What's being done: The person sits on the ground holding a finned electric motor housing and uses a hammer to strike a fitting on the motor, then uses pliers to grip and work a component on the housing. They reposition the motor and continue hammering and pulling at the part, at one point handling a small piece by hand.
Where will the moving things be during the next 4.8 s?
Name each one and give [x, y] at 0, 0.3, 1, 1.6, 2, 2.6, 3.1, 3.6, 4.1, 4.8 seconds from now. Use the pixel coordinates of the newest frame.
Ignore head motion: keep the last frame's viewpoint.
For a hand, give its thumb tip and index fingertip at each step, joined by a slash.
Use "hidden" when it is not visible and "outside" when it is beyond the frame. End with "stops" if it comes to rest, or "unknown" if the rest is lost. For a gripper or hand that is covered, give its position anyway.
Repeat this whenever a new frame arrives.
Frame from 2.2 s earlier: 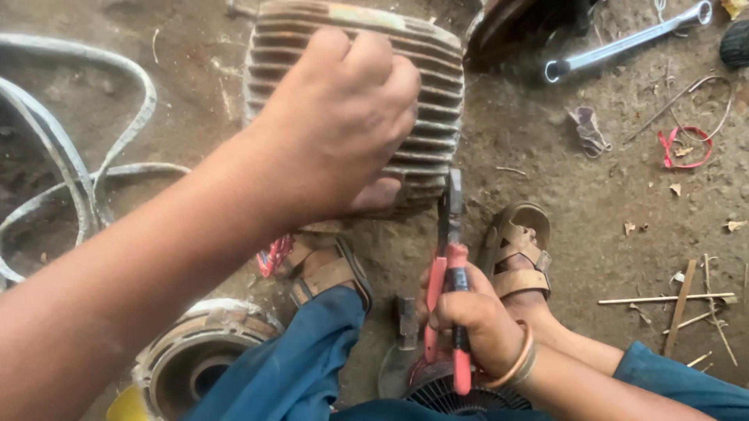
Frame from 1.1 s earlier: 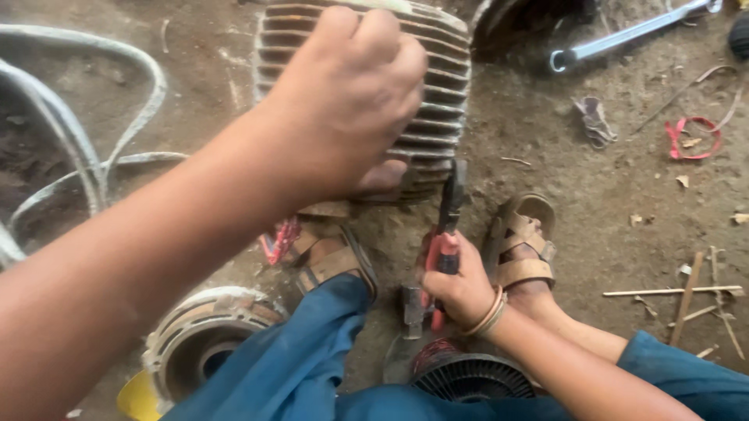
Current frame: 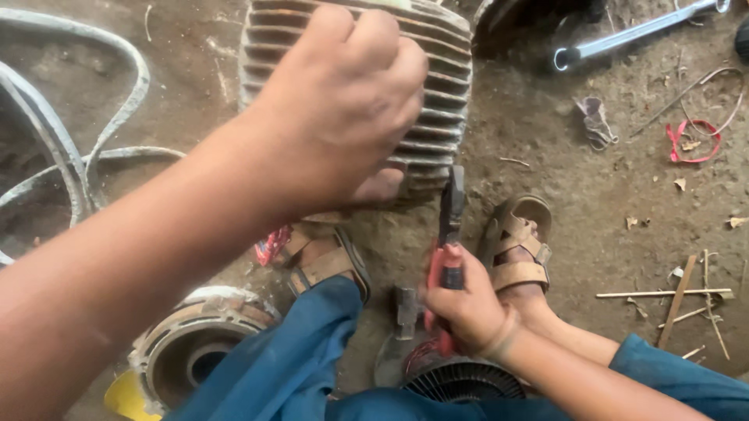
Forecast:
red and black handled pliers: [447, 251] [438, 245] [434, 211] [503, 254] [531, 237] [539, 249] [533, 253] [516, 222] [499, 260] [449, 240]
grey finned motor housing: [355, 98] [356, 98] [354, 96] [354, 98] [354, 91] [362, 78] [367, 73] [369, 76] [360, 89] [359, 95]
left hand: [386, 181]/[362, 92] [388, 176]/[365, 96] [385, 179]/[364, 98] [381, 182]/[361, 95] [380, 182]/[356, 97] [368, 134]/[368, 70] [394, 139]/[381, 66] [389, 145]/[378, 67] [394, 165]/[375, 78] [402, 166]/[379, 74]
right hand: [432, 295]/[432, 279] [418, 278]/[423, 260] [417, 244]/[425, 222] [541, 309]/[472, 277] [603, 265]/[533, 285] [615, 262]/[546, 283] [577, 282]/[527, 283] [551, 245]/[517, 211] [519, 304]/[496, 279] [435, 282]/[424, 265]

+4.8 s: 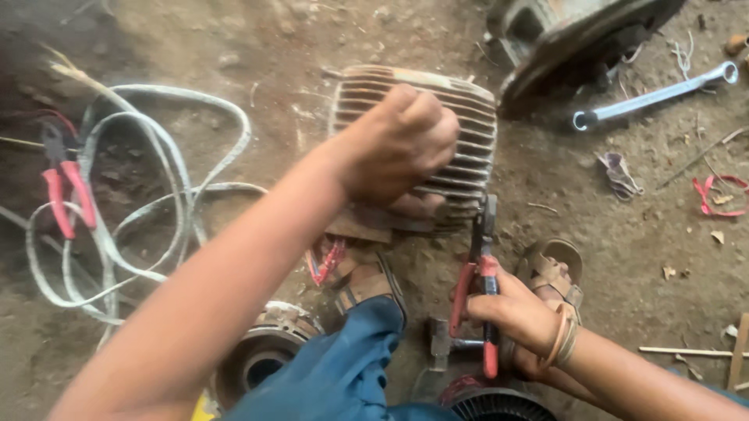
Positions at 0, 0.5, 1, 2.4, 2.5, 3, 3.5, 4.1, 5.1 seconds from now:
red and black handled pliers: [481, 271] [469, 224] [466, 250] [465, 280] [469, 287] [470, 268] [474, 275] [474, 279] [472, 263]
left hand: [441, 203]/[425, 134] [437, 195]/[429, 139] [438, 191]/[423, 143] [443, 188]/[423, 138] [442, 186]/[426, 138] [444, 185]/[423, 138] [444, 176]/[421, 138] [445, 184]/[428, 139] [441, 180]/[424, 137]
right hand: [469, 309]/[459, 294] [426, 223]/[434, 209] [432, 247]/[443, 228] [451, 304]/[455, 283] [455, 318]/[457, 300] [455, 305]/[447, 281] [465, 307]/[456, 282] [459, 305]/[456, 286] [457, 300]/[451, 276]

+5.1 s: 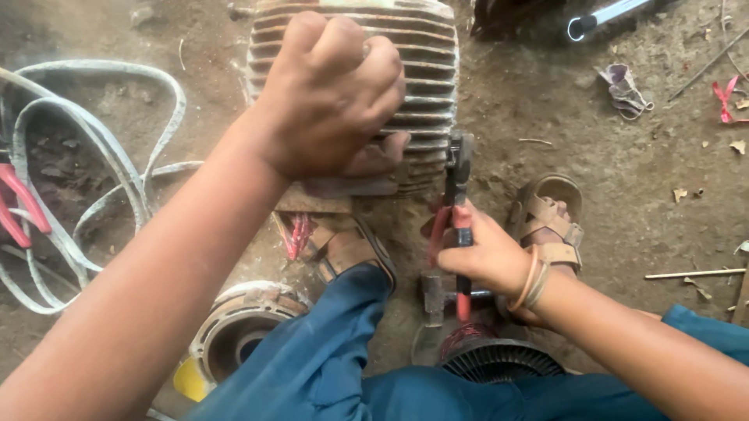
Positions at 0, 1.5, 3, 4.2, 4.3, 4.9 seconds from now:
red and black handled pliers: [454, 215] [439, 215] [446, 199] [454, 191] [454, 182] [464, 122]
right hand: [441, 258]/[433, 232] [422, 237]/[431, 198] [432, 227]/[438, 188] [433, 221]/[438, 154] [433, 208]/[442, 137] [431, 124]/[451, 66]

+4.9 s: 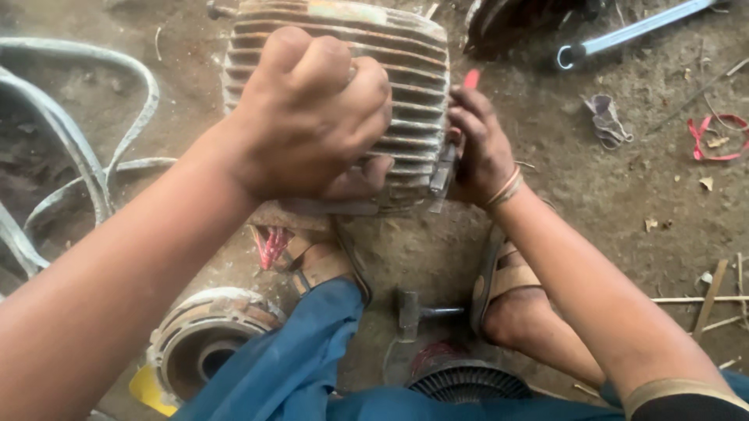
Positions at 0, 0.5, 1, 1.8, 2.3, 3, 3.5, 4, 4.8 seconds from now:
red and black handled pliers: [451, 146] [445, 137] [439, 143] [419, 138] [412, 143] [417, 129] [426, 126] [448, 166] [384, 305]
left hand: [385, 151]/[358, 101] [380, 149]/[352, 92] [520, 75]/[510, 26] [518, 45]/[491, 64] [458, 73]/[454, 78] [477, 41]/[471, 58] [486, 2]/[457, 39] unknown
right hand: [418, 144]/[441, 90] [415, 117]/[439, 76] [421, 113]/[433, 78] [408, 134]/[423, 109] [435, 157]/[445, 115] [447, 41]/[472, 25] [426, 44]/outside [423, 69]/[479, 7] [342, 294]/[335, 255]

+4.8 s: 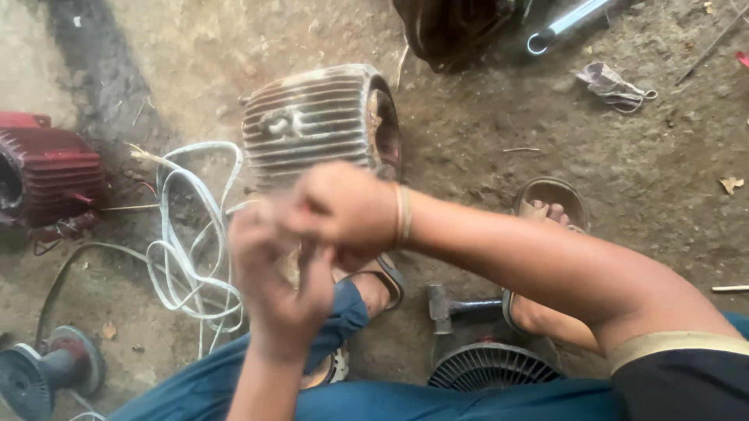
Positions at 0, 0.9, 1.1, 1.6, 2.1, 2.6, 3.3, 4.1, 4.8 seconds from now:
red and black handled pliers: [307, 248] [394, 230] [401, 218] [436, 198] [443, 174] [429, 208] [424, 218] [420, 222] [430, 205]
grey finned motor housing: [321, 143] [321, 143] [321, 143] [321, 143] [321, 143] [328, 126] [307, 134] [305, 127] [301, 128]
left hand: [306, 250]/[279, 236] [402, 232]/[413, 241] [417, 221]/[427, 236] [403, 189]/[433, 193] [355, 153]/[338, 129] [348, 84]/[344, 88] [329, 94]/[328, 97] [321, 105]/[317, 104] [319, 95]/[312, 100]
right hand: [302, 252]/[276, 219] [396, 311]/[388, 321] [425, 304]/[394, 306] [420, 261]/[424, 209] [456, 227]/[442, 212] [424, 245]/[417, 228] [420, 247]/[420, 236] [408, 251]/[410, 238] [421, 234]/[426, 227]

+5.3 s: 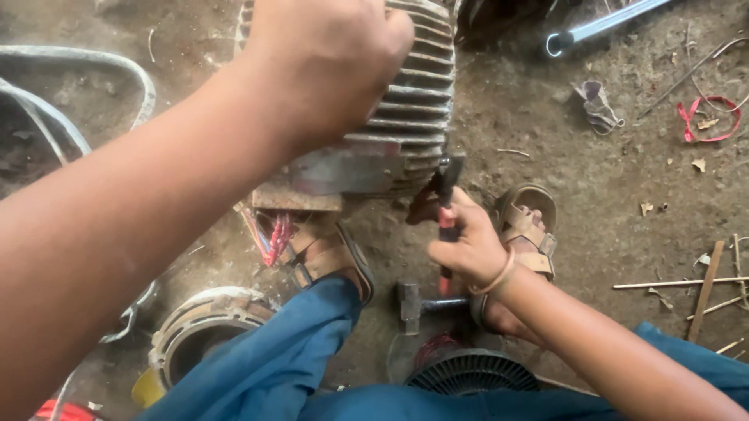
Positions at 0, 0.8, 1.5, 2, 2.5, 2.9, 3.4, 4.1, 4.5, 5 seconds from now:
red and black handled pliers: [442, 210] [444, 192] [444, 197] [441, 220] [442, 207] [438, 208] [458, 230] [451, 178] [443, 176] [442, 187]
left hand: [370, 42]/[366, 46] [383, 45]/[393, 36] unknown
right hand: [433, 244]/[419, 213] [415, 204]/[438, 162] [412, 204]/[413, 165] [424, 244]/[423, 215] [410, 224]/[414, 181] [409, 223]/[410, 188] [448, 256]/[436, 234] [420, 201]/[441, 121] [400, 170]/[430, 109] [422, 196]/[419, 156]

